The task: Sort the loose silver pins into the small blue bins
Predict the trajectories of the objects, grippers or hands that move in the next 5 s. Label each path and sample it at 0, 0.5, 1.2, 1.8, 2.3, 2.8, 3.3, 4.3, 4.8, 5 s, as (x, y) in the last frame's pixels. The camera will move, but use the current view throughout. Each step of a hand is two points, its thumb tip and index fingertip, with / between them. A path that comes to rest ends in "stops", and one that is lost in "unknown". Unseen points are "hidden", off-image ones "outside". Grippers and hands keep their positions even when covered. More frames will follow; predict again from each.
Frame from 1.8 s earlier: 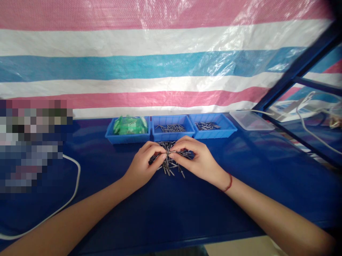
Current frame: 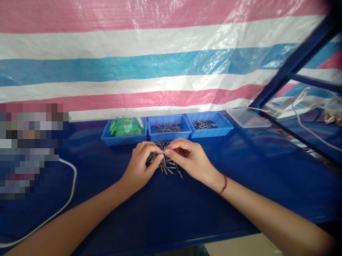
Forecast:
silver pin: (164, 151) (164, 152) (164, 153) (168, 142) hidden hidden hidden hidden hidden hidden
silver pin: hidden hidden hidden hidden hidden (166, 157) (163, 156) (164, 152) (177, 137) (203, 114)
left hand: (160, 156)/(161, 154) (162, 158)/(163, 157) (160, 156)/(161, 154) (158, 154)/(159, 151) (163, 164)/(164, 162) (160, 158)/(162, 158) (158, 155)/(159, 155) (159, 155)/(160, 154) (162, 158)/(164, 155) (162, 160)/(165, 159)
right hand: (166, 152)/(167, 154) (167, 153)/(167, 154) (169, 154)/(167, 155) (174, 145)/(173, 149) (198, 122)/(196, 124) (169, 161)/(172, 166) (165, 161)/(168, 167) (168, 155)/(166, 154) (179, 140)/(178, 141) (203, 120)/(200, 118)

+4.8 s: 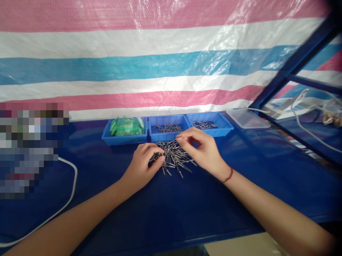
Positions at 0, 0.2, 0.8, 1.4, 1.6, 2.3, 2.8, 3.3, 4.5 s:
silver pin: (178, 137) (203, 115) hidden hidden hidden hidden hidden hidden hidden
left hand: (162, 158)/(164, 155) (163, 160)/(166, 159) (163, 165)/(163, 167) (162, 159)/(161, 154) (161, 158)/(160, 152) (160, 157)/(161, 156) (160, 157)/(162, 155) (160, 157)/(162, 156) (169, 168)/(160, 162)
right hand: (181, 140)/(179, 141) (203, 120)/(201, 118) (181, 143)/(177, 145) (170, 159)/(170, 164) (168, 158)/(167, 162) (168, 160)/(164, 161) (169, 157)/(167, 158) (170, 156)/(169, 155) (176, 148)/(172, 146)

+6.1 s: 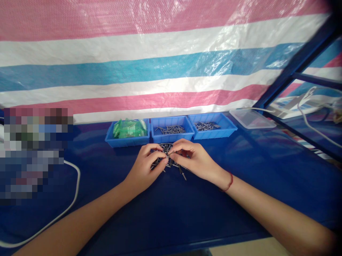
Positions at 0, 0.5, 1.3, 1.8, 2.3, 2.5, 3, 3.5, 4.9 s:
silver pin: (168, 155) (168, 154) (205, 113) hidden hidden hidden hidden hidden hidden
left hand: (165, 160)/(167, 160) (162, 158)/(164, 156) (164, 164)/(169, 159) (167, 164)/(168, 164) (167, 163)/(168, 161) (167, 164)/(167, 156) (165, 159)/(165, 159) (166, 160)/(166, 161) (164, 167)/(167, 162)
right hand: (171, 156)/(169, 155) (173, 156)/(170, 155) (209, 120)/(207, 120) (179, 157)/(183, 160) (170, 162)/(173, 168) (170, 161)/(174, 168) (168, 167)/(170, 168) (169, 166)/(169, 167) (206, 123)/(206, 118)

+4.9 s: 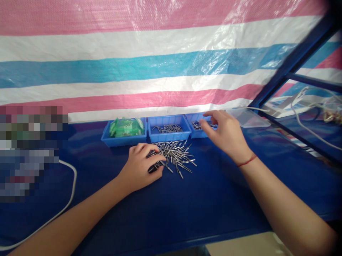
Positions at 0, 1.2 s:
left hand: (161, 166)/(164, 161) (156, 155)/(155, 149)
right hand: (203, 122)/(203, 117) (168, 157)/(170, 163)

